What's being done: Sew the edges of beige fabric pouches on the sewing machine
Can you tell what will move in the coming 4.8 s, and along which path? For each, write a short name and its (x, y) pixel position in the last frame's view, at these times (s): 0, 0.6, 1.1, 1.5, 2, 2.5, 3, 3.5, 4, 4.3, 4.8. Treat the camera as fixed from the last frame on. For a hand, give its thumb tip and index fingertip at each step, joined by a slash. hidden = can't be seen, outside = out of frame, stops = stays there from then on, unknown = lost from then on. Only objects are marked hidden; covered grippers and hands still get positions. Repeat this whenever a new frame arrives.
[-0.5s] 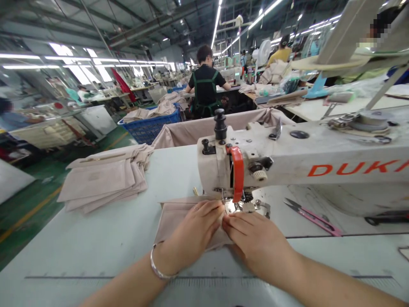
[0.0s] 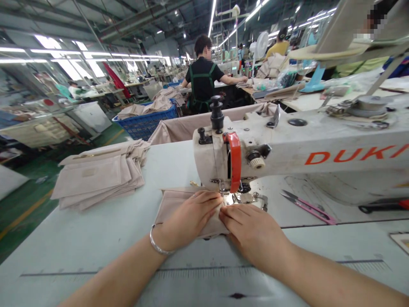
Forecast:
beige fabric pouch: (190, 213) (190, 213) (191, 212) (192, 210) (192, 211) (192, 203) (192, 202) (192, 200) (190, 188) (191, 183) (200, 254)
left hand: (216, 209)/(228, 202) (216, 208)/(227, 201) (222, 237)/(231, 214) (215, 225)/(230, 212) (220, 230)/(234, 219) (221, 231)/(232, 225) (218, 225)/(229, 222) (220, 226)/(231, 225) (218, 205)/(227, 207) (217, 196)/(222, 197) (223, 215)/(229, 214)
right hand: (228, 227)/(219, 217) (231, 228)/(220, 217) (267, 225)/(238, 220) (243, 206)/(244, 205) (236, 243)/(232, 242) (239, 236)/(230, 233) (241, 237)/(230, 233) (242, 235)/(225, 228) (237, 228)/(224, 219) stops

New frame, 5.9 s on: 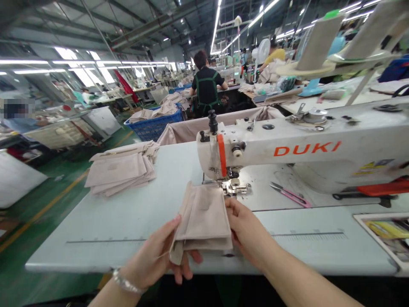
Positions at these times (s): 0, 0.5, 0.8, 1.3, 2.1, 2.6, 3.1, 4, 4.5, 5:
beige fabric pouch: (203, 218) (204, 224) (204, 225) (204, 222) (203, 223) (203, 225) (205, 222) (204, 198) (201, 182) (201, 173)
right hand: (219, 214)/(220, 213) (236, 262)/(230, 262) (236, 268)/(230, 267) (239, 270)/(231, 266) (234, 269)/(229, 267) (237, 263)/(230, 262) (236, 254)/(227, 262) (232, 219)/(222, 221) (230, 207)/(221, 199) (228, 204)/(220, 200)

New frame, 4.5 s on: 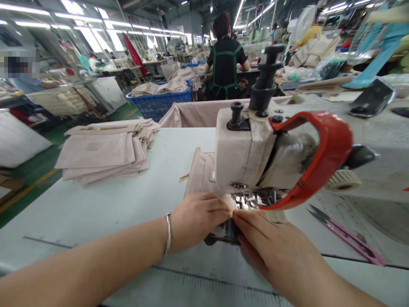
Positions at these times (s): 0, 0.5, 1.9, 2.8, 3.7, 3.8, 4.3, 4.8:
beige fabric pouch: (207, 186) (207, 172) (197, 237) (196, 208) (199, 197) (198, 197) (199, 187) (200, 186)
left hand: (227, 220)/(234, 218) (225, 201)/(231, 199) (225, 274)/(238, 252) (229, 237)/(237, 226) (233, 220)/(236, 218) (233, 220)/(236, 219) (231, 204)/(233, 207) (230, 203)/(232, 206)
right hand: (245, 234)/(233, 217) (243, 230)/(231, 219) (254, 246)/(239, 246) (254, 232)/(235, 214) (248, 225)/(240, 219) (246, 227)/(237, 223) (246, 215)/(236, 209) (245, 213)/(237, 210)

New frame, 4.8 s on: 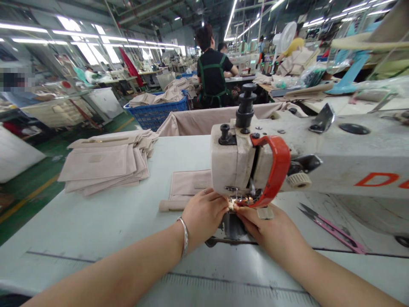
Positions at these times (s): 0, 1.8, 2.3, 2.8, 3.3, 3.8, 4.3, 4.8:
beige fabric pouch: (97, 160) (97, 160) (91, 166) (113, 201) (158, 273) hidden hidden hidden
left hand: (228, 205)/(230, 209) outside (130, 171)/(129, 168) (128, 207)/(138, 200) (178, 239)/(177, 231) outside/(196, 306) unknown
right hand: (242, 215)/(235, 212) (240, 245)/(232, 239) unknown

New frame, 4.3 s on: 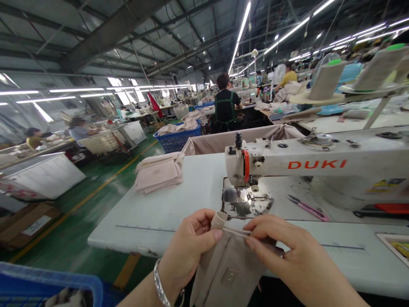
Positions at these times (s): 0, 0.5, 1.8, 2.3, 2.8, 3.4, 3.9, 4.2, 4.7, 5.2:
beige fabric pouch: (229, 266) (231, 264) (216, 201) (218, 200) (218, 200) (220, 196) (220, 197) (219, 193) stops
left hand: (226, 233)/(222, 224) (225, 231)/(221, 227) (237, 204)/(243, 198) (238, 206)/(247, 199) (237, 206)/(244, 199) (233, 214)/(245, 206) (238, 216)/(248, 209) (233, 210)/(244, 202) (232, 210)/(238, 207) (239, 211)/(245, 213)
right hand: (253, 240)/(252, 249) (253, 242)/(254, 252) (244, 213)/(236, 207) (248, 217)/(241, 216) (247, 219)/(239, 213) (256, 203)/(256, 201) (251, 226)/(245, 226) (251, 222)/(244, 222) (250, 223)/(242, 220) (252, 224)/(245, 221)

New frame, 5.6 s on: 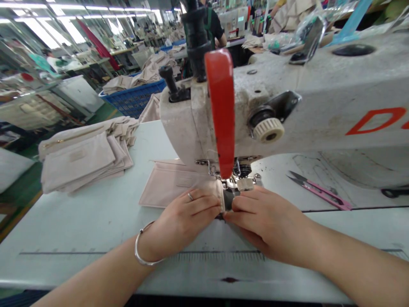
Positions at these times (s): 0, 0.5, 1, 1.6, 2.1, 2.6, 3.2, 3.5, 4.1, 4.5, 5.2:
beige fabric pouch: (181, 186) (180, 182) (181, 166) (179, 173) (190, 230) (188, 228) (192, 223) (196, 231) (199, 232) (200, 224) (200, 225)
left hand: (214, 217)/(225, 212) (215, 209)/(223, 205) (215, 183)/(221, 185) (208, 179)/(218, 180) (204, 195)/(216, 195) (211, 195)/(219, 194) (175, 195)/(193, 208) (165, 195)/(180, 183) (218, 206)/(221, 211) (233, 294)/(233, 214) (219, 273)/(236, 274)
right hand: (238, 224)/(225, 221) (238, 217)/(220, 208) (234, 205)/(223, 191) (233, 204)/(224, 195) (231, 215)/(216, 205) (236, 214)/(219, 202) (232, 207)/(221, 199) (226, 228)/(230, 230) (226, 229)/(221, 226) (233, 247)/(233, 242) (256, 296)/(243, 298)

